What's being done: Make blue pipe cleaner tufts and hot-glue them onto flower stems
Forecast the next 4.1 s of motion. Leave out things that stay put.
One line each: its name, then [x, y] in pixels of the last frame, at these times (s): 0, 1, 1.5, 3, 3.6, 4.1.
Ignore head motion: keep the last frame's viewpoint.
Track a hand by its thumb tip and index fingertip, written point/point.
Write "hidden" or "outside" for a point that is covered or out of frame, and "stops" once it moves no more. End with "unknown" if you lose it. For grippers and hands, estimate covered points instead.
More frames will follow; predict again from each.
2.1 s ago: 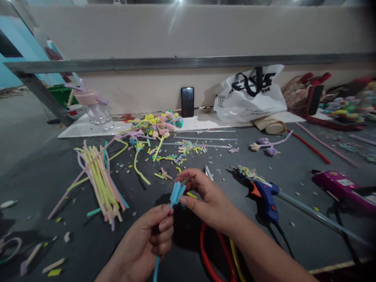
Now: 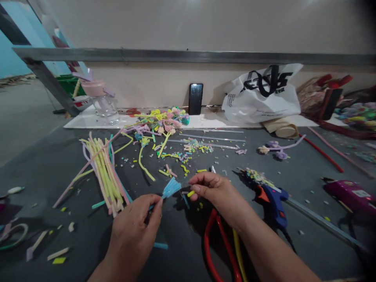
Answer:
blue pipe cleaner with tufted end: [170, 189] [173, 191] [174, 193] [178, 202] [178, 203] [180, 200]
left hand: [160, 208]/[163, 204] [161, 205]/[161, 205] [161, 208]/[162, 208] [167, 214]/[170, 212] [166, 216]/[170, 213] [163, 213]/[168, 209]
right hand: [192, 186]/[191, 184] [188, 199]/[184, 202] [199, 186]/[192, 187] [187, 197]/[187, 203] [187, 198]/[186, 204] [193, 196]/[187, 183]

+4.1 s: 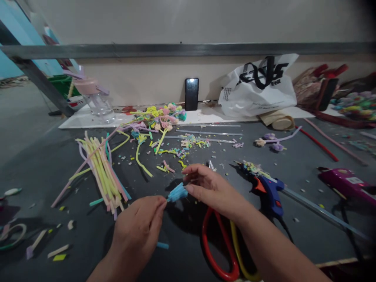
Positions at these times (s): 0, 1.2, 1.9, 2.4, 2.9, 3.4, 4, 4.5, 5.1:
blue pipe cleaner with tufted end: [176, 193] [187, 150] [204, 157] [200, 167] [198, 168] [197, 168] [198, 168] [197, 169] [196, 171]
left hand: [161, 207]/[165, 203] [186, 165]/[183, 174] [205, 168]/[200, 177] [195, 170]/[192, 179] [194, 174]/[194, 169] [191, 176]/[190, 170] [195, 173]/[189, 176] [197, 174]/[193, 183] [196, 174]/[195, 187]
right hand: [189, 189]/[184, 177] [200, 165]/[194, 165] [212, 159]/[213, 147] [204, 164]/[202, 154] [204, 163]/[204, 162] [205, 162]/[205, 164] [207, 161]/[207, 164] [205, 162]/[205, 165] [202, 166]/[205, 166]

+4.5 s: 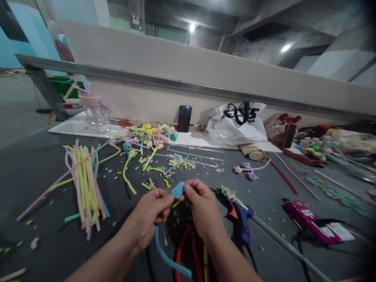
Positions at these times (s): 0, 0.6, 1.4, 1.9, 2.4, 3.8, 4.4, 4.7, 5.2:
left hand: [177, 195]/[173, 203] [176, 195]/[174, 208] [176, 196]/[168, 212] [176, 199]/[173, 197] [175, 201]/[175, 196] [171, 194]/[170, 197] [174, 192]/[167, 196] [174, 195]/[170, 199] [173, 196]/[171, 199]
right hand: [185, 185]/[186, 187] [182, 187]/[185, 188] [181, 191]/[180, 179] [181, 188]/[181, 189] [183, 188]/[183, 190] [178, 193]/[177, 189] [180, 193]/[177, 185] [179, 190]/[180, 194] [178, 193]/[179, 193]

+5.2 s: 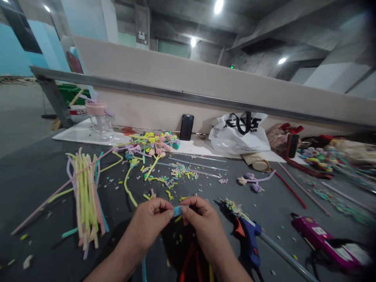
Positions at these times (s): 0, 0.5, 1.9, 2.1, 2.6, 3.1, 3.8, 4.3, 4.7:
left hand: [175, 211]/[174, 214] [176, 222]/[182, 212] [174, 208]/[172, 215] [174, 208]/[175, 210] [169, 215]/[176, 217] [166, 208]/[170, 214] [172, 210]/[173, 210] [172, 211]/[173, 219] [173, 216]/[178, 208]

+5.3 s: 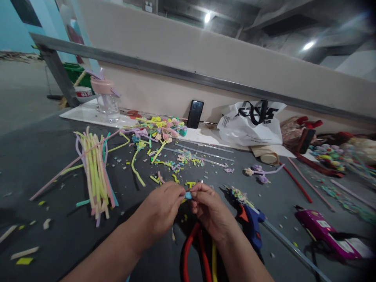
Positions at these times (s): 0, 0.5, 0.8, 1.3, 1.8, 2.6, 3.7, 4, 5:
left hand: [181, 196]/[186, 203] [182, 192]/[181, 195] [184, 194]/[183, 189] [180, 197]/[184, 202] [182, 197]/[185, 197] [183, 192]/[185, 194] [190, 201]/[186, 210] [188, 200]/[181, 213] [193, 202]/[187, 214]
right hand: [191, 194]/[194, 193] [189, 191]/[189, 186] [191, 190]/[192, 189] [190, 191]/[191, 191] [192, 191]/[193, 190] [191, 189]/[192, 188] [194, 199]/[191, 200] [191, 199]/[188, 196] [194, 191]/[193, 190]

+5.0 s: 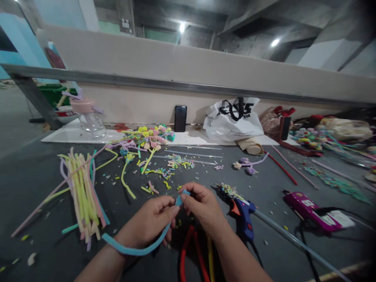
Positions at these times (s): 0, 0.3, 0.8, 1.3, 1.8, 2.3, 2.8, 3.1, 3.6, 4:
blue pipe cleaner with tufted end: [179, 201] [179, 198] [178, 199] [180, 195] [179, 192] [180, 191] [178, 191] [176, 192] [173, 190] [174, 193]
left hand: [181, 205]/[176, 218] [178, 207]/[174, 220] [175, 205]/[172, 218] [181, 199]/[181, 213] [180, 198]/[180, 211] [182, 200]/[180, 212] [181, 199]/[179, 212] [180, 199]/[177, 212] [176, 197]/[173, 213] [170, 204]/[167, 214]
right hand: [180, 195]/[180, 193] [180, 195]/[179, 194] [179, 195]/[177, 196] [187, 190]/[181, 180] [182, 201]/[178, 195] [186, 202]/[179, 194] [182, 197]/[184, 196] [178, 198]/[181, 198] [175, 198]/[180, 201] [181, 191]/[178, 185]

